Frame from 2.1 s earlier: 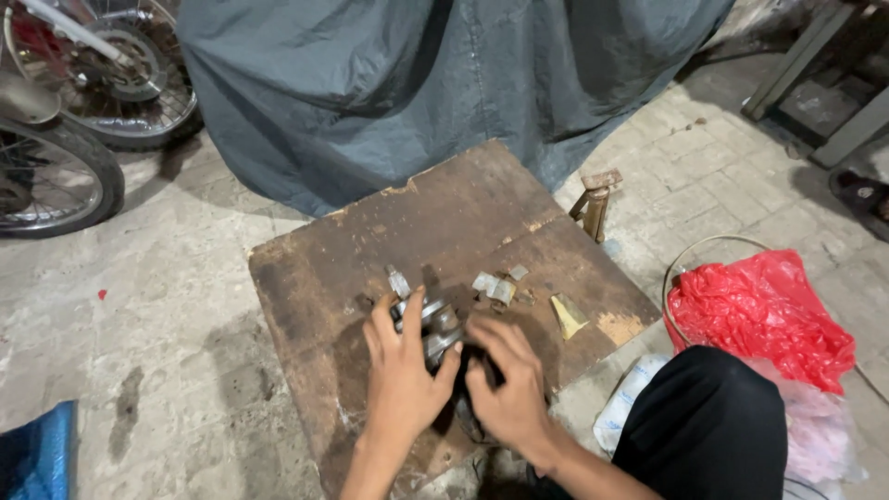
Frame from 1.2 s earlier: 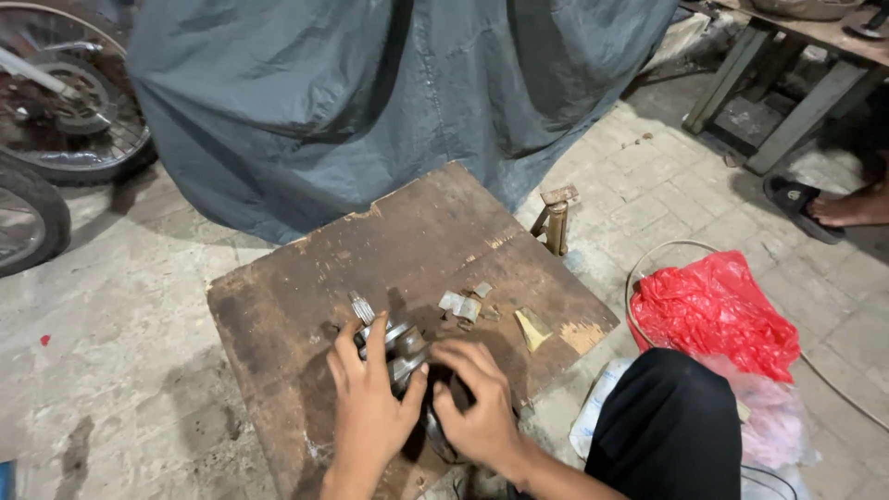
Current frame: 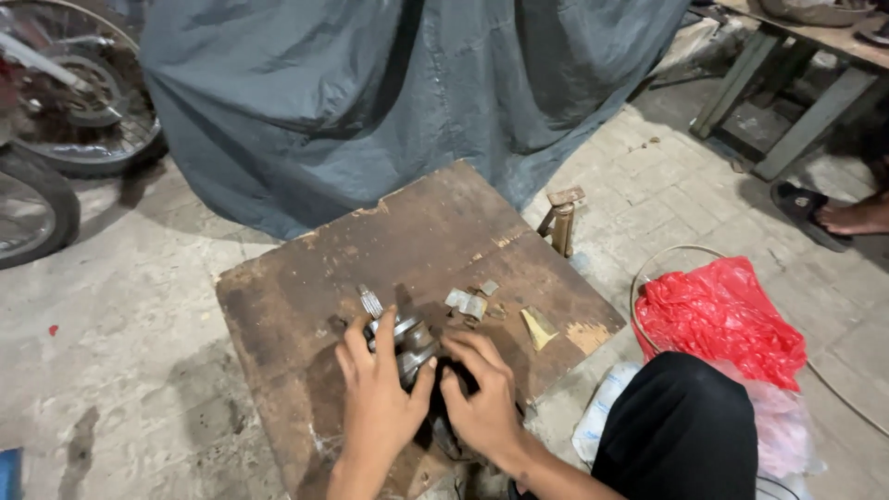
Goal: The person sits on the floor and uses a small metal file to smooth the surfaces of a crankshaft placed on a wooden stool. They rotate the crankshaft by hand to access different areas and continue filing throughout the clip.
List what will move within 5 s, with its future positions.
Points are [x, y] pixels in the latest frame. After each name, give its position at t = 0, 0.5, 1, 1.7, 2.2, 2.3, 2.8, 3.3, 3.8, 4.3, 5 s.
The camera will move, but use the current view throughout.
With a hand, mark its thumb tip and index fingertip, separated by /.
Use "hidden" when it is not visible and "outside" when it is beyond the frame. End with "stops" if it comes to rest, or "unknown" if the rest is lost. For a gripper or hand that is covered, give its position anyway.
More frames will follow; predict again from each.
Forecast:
right hand: [450, 372]/[442, 344] [452, 375]/[442, 346] [453, 369]/[443, 339] [451, 369]/[441, 344] [451, 375]/[438, 348] [452, 369]/[439, 339] [450, 380]/[439, 342] [447, 380]/[440, 346] [446, 385]/[435, 342] [438, 393]/[432, 348] [443, 403]/[431, 349]

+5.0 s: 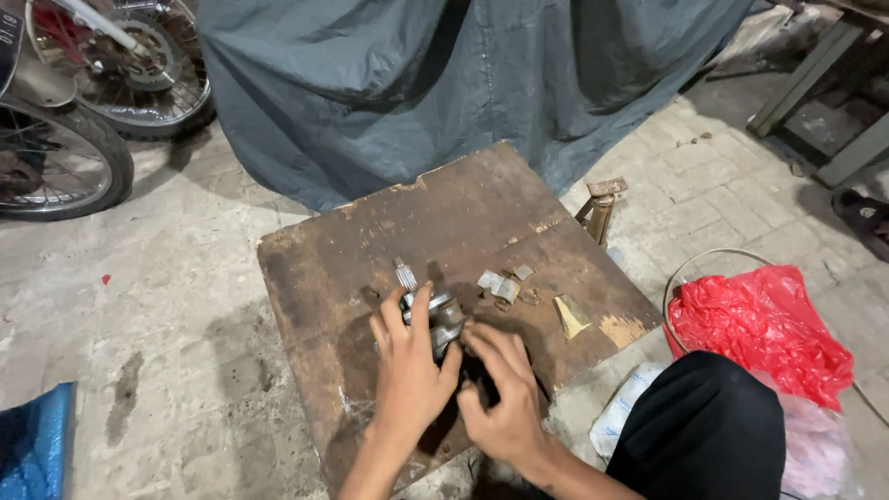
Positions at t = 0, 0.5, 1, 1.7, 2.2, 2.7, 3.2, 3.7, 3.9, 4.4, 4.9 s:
right hand: [475, 383]/[468, 329] [471, 387]/[469, 330] [470, 392]/[467, 332] [475, 382]/[470, 324] [481, 374]/[475, 321] [474, 374]/[472, 324] [483, 372]/[476, 324] [481, 372]/[478, 324] [479, 372]/[479, 324] [489, 360]/[481, 319] [483, 356]/[478, 316]

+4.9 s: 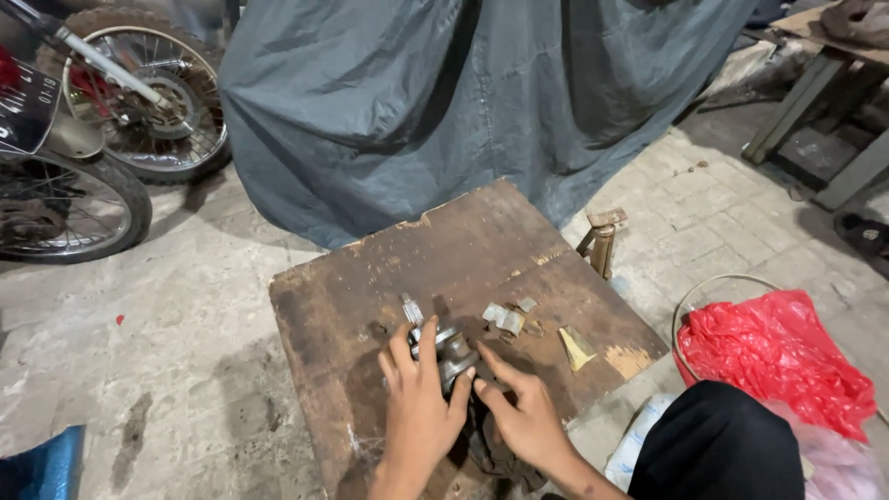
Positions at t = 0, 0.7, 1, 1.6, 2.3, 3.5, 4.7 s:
steel crankshaft: [449, 357] [449, 358] [450, 357] [449, 365] [445, 361] [443, 362] [431, 370]
left hand: [468, 372]/[435, 321] [466, 376]/[433, 325] [466, 375]/[435, 323] [467, 379]/[435, 325] [460, 382]/[431, 322] [464, 381]/[434, 321] [453, 394]/[401, 342]
right hand: [485, 389]/[480, 349] [504, 379]/[483, 356] [499, 390]/[485, 359] [490, 400]/[480, 356] [483, 418]/[475, 360] [466, 436]/[478, 359] [487, 379]/[477, 363]

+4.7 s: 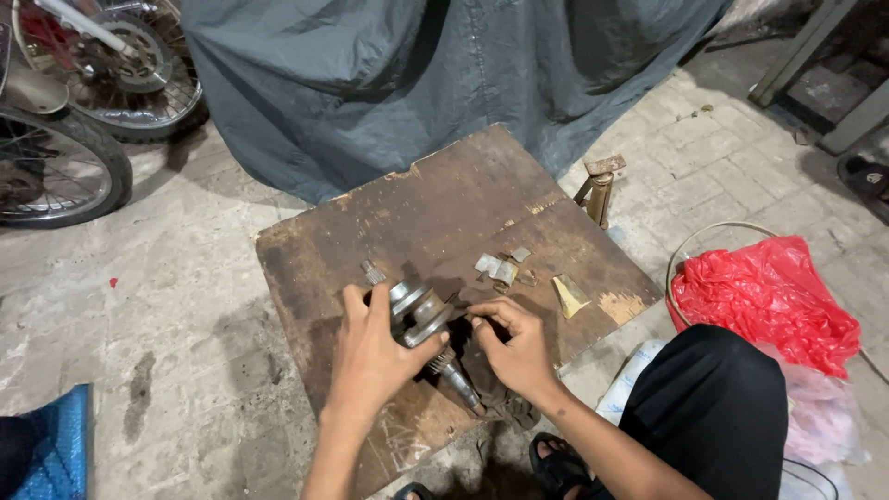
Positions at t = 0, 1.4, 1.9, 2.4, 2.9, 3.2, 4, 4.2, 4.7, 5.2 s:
left hand: [444, 339]/[391, 291] [444, 334]/[398, 278] [443, 334]/[398, 278] [443, 332]/[398, 278] [443, 333]/[396, 280] [444, 335]/[397, 282] [440, 333]/[393, 282] [440, 332]/[395, 283] [445, 333]/[400, 279] [446, 332]/[413, 280]
right hand: [478, 324]/[467, 310] [469, 323]/[456, 305] [466, 326]/[456, 311] [465, 322]/[452, 309] [465, 319]/[451, 309] [468, 314]/[451, 310] [467, 325]/[452, 305] [467, 325]/[453, 305] [466, 312]/[449, 312] [465, 311]/[449, 309]

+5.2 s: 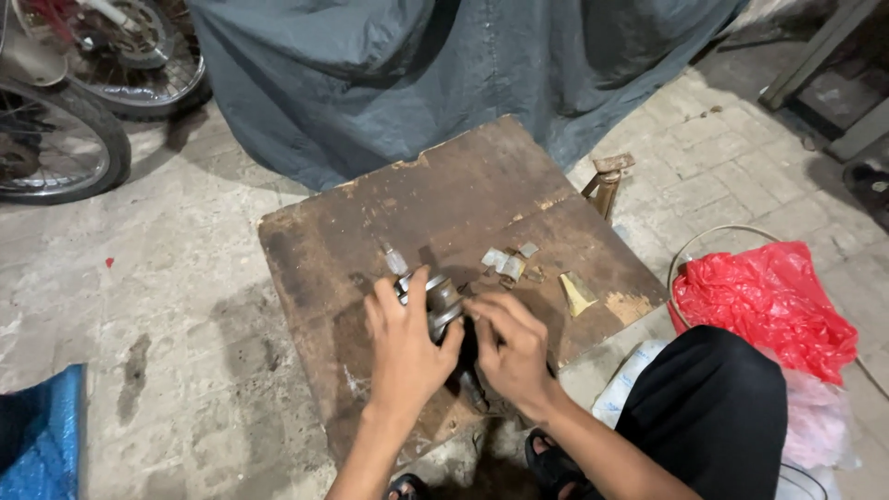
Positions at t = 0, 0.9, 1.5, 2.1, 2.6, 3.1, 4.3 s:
steel crankshaft: [438, 307] [453, 302] [446, 283] stops
small metal file: [464, 301] [486, 293] [483, 278] [492, 289] [477, 267] [463, 271] [464, 272]
left hand: [459, 323]/[427, 269] [469, 333]/[446, 263] [465, 310]/[433, 239] [440, 336]/[434, 239] [472, 293]/[422, 244] [456, 309]/[440, 260] [455, 313]/[440, 259]
right hand: [481, 303]/[465, 301] [502, 302]/[490, 291] [498, 286]/[487, 279] [504, 295]/[495, 293] [490, 273]/[484, 255] [471, 267]/[467, 265] [475, 270]/[475, 272]

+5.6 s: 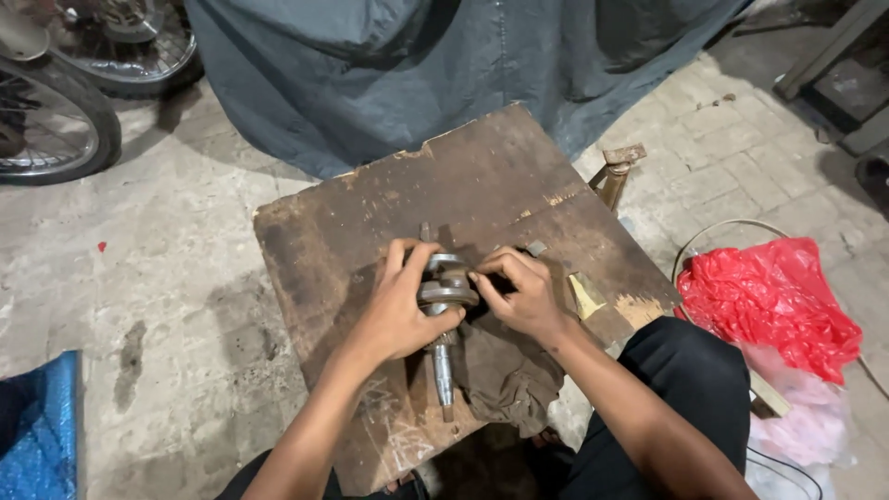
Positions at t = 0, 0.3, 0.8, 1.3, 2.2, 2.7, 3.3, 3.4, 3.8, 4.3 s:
small metal file: [468, 271] [469, 272] [467, 270] [465, 270] [462, 267] [456, 268] stops
right hand: [476, 270]/[480, 272] [471, 271]/[476, 274] [474, 268]/[479, 273] [472, 268]/[479, 272] [471, 266]/[468, 259] [466, 267]/[470, 266] [456, 269]/[456, 254] [457, 270]/[457, 256] [453, 267]/[456, 259] [457, 266]/[455, 262]

